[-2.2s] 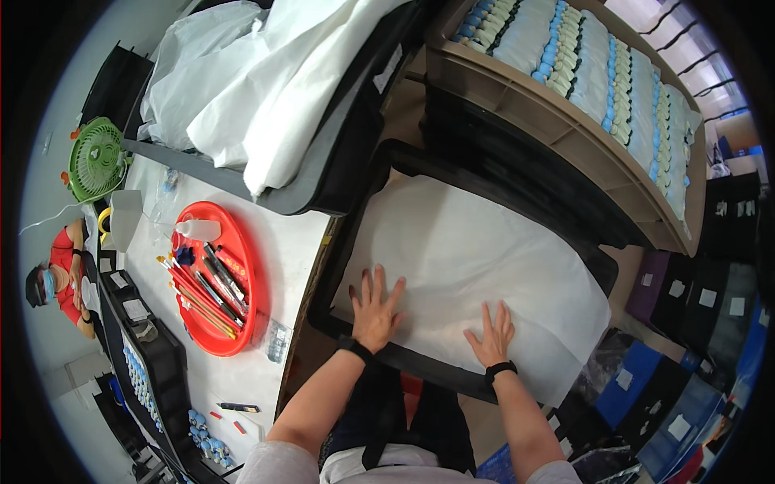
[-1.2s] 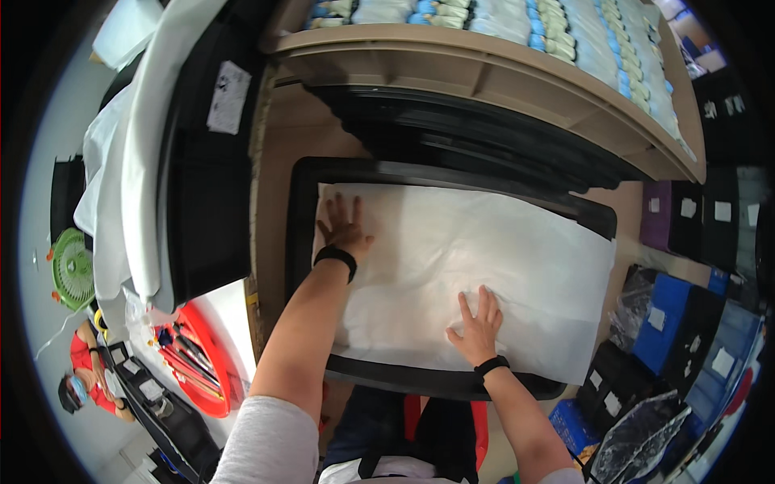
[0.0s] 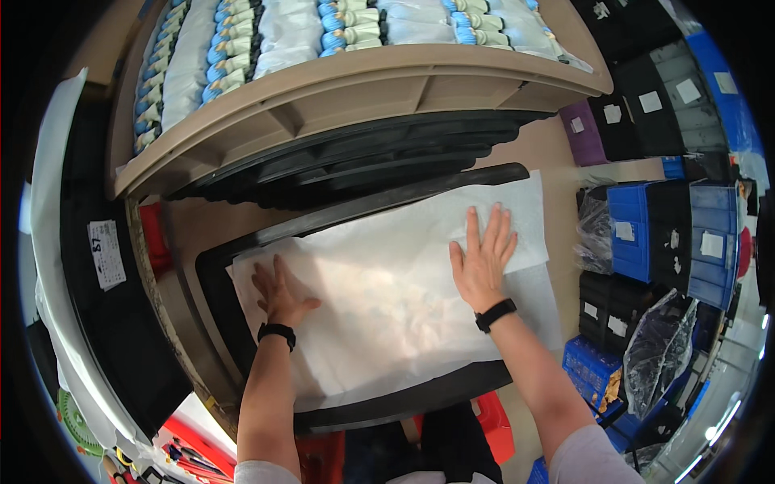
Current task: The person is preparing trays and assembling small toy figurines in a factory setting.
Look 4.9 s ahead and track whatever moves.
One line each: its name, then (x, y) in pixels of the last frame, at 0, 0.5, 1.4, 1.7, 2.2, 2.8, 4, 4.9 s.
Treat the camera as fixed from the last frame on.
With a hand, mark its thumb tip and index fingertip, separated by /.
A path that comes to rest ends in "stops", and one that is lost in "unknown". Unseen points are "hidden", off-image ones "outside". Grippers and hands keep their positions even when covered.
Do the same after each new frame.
white paper liner sheet: (397, 294) (389, 300) (385, 295) (378, 297) stops
left hand: (314, 305)/(278, 255) (314, 306)/(277, 254) (330, 333)/(289, 288) (331, 350)/(320, 355) (316, 345)/(315, 349) (298, 351)/(304, 351) (405, 471)/(397, 466) outside
right hand: (460, 245)/(476, 210) (462, 218)/(479, 194) (470, 307)/(492, 270) (475, 277)/(497, 247) (502, 319)/(512, 281) (494, 308)/(500, 272) (414, 397)/(408, 392) (398, 426)/(397, 421)

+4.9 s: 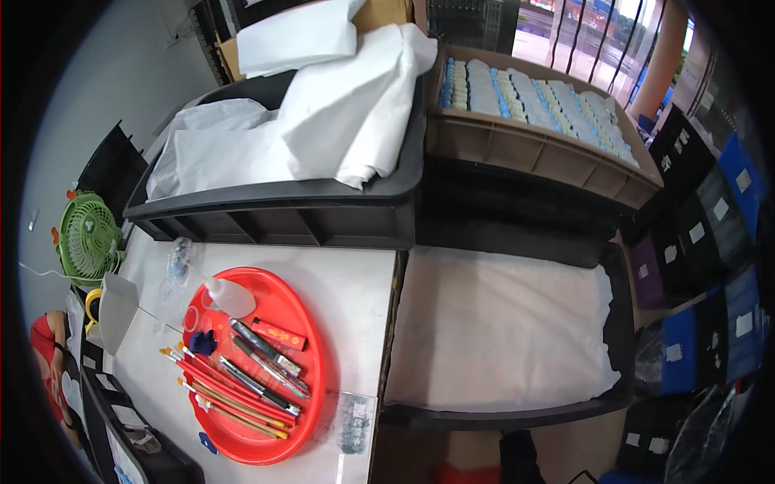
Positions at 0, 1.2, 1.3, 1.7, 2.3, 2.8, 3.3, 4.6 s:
left hand: outside outside outside outside outside outside outside/(457, 478) outside
right hand: outside (484, 460)/(491, 449) (487, 463)/(494, 453) (489, 467)/(494, 453) (541, 472)/(529, 481) (557, 477)/(544, 483) unknown

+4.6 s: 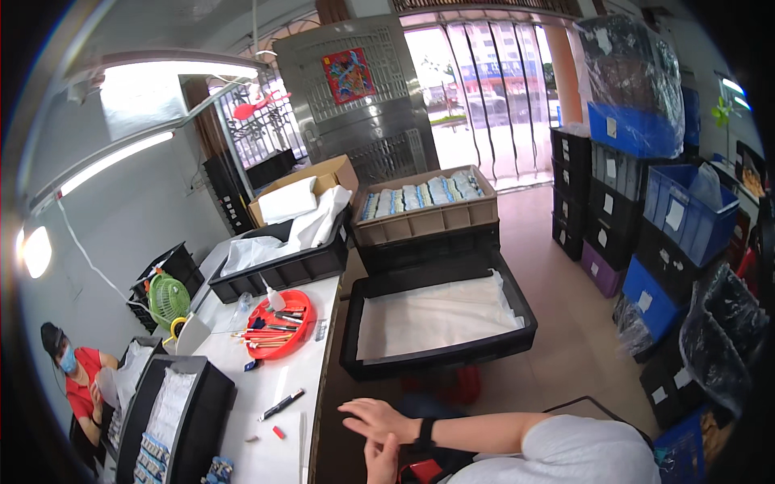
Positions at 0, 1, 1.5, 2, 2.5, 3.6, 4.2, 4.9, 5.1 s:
left hand: (394, 437)/(388, 424) (404, 470)/(382, 458) (408, 475)/(389, 459) (411, 481)/(391, 466) (414, 483)/(397, 470) (407, 480)/(397, 472) outside/(392, 478) outside outside
right hand: (349, 424)/(344, 407) outside/(355, 474) outside/(363, 479) outside outside outside outside (393, 452)/(379, 439) (416, 454)/(420, 453)

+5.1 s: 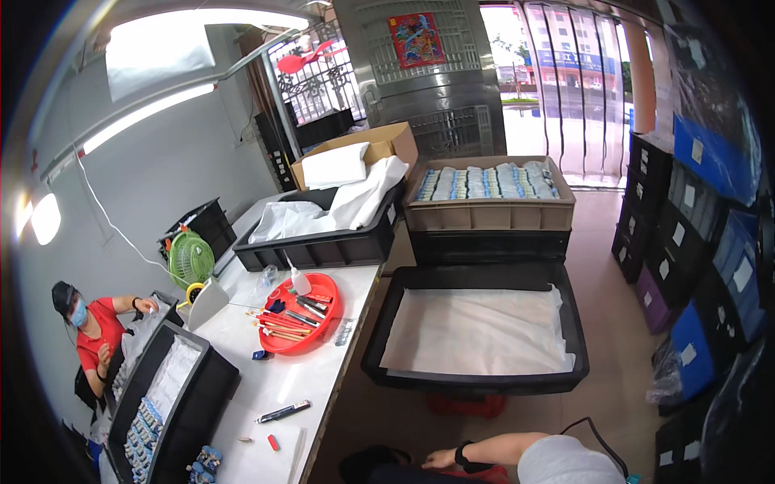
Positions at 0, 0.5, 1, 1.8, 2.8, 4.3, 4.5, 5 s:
blue-haired toy figurine: hidden hidden hidden outside outside outside outside (318, 375)
right hand: (419, 469)/(424, 466) (449, 482)/(452, 480) (420, 465)/(421, 457) outside outside outside outside (341, 381)/(334, 365)

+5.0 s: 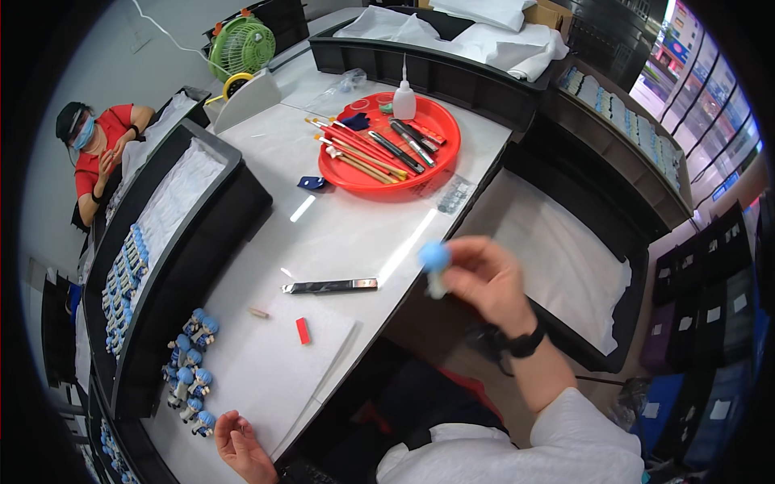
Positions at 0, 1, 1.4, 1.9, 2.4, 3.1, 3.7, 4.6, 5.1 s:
bunch of blue-haired figurines: (137, 263) (137, 263) (137, 263) (137, 263) (137, 263) (146, 262) (233, 367) (224, 365) (224, 365)
left hand: (234, 434)/(223, 416) (247, 428)/(235, 415) (271, 431)/(261, 422) (126, 375)/(119, 362) (142, 277)/(140, 245) (148, 278)/(143, 247) (236, 382)/(226, 355) (149, 362)/(142, 317) (155, 364)/(150, 327)
right hand: (449, 276)/(447, 248) (467, 254)/(465, 253) (495, 198)/(494, 187) (326, 338)/(305, 335) (348, 310)/(332, 295) (344, 311)/(331, 301) (347, 306)/(333, 298) (341, 299)/(332, 293) (341, 298)/(332, 292)

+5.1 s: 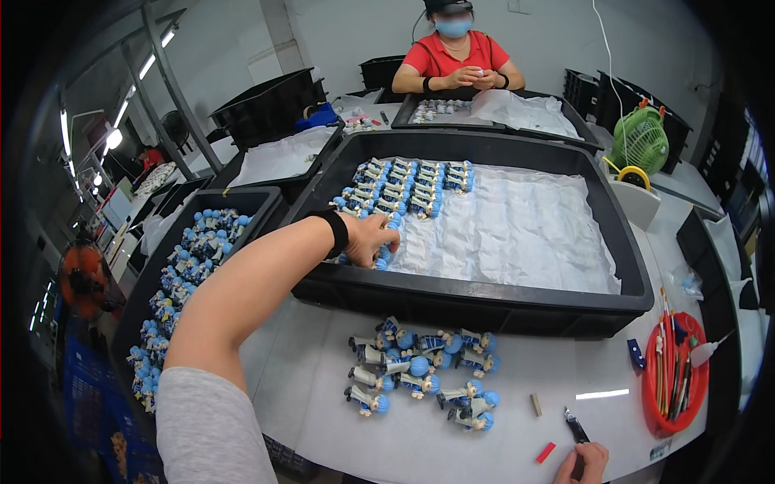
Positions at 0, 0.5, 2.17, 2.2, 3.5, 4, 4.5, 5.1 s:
bunch of blue-haired figurines: (381, 248) (382, 245) (391, 191) (401, 193) (422, 418) stops
bunch of blue-haired figurines: (424, 201) (424, 201) (424, 201) (424, 201) (424, 201) (435, 192) (462, 183) (418, 397)
left hand: (363, 280)/(394, 249) (369, 281)/(392, 255) (376, 226)/(405, 193) (383, 224)/(417, 189) (427, 218)/(445, 188) (417, 221)/(437, 199) (442, 216)/(469, 177) (396, 398)/(433, 367)

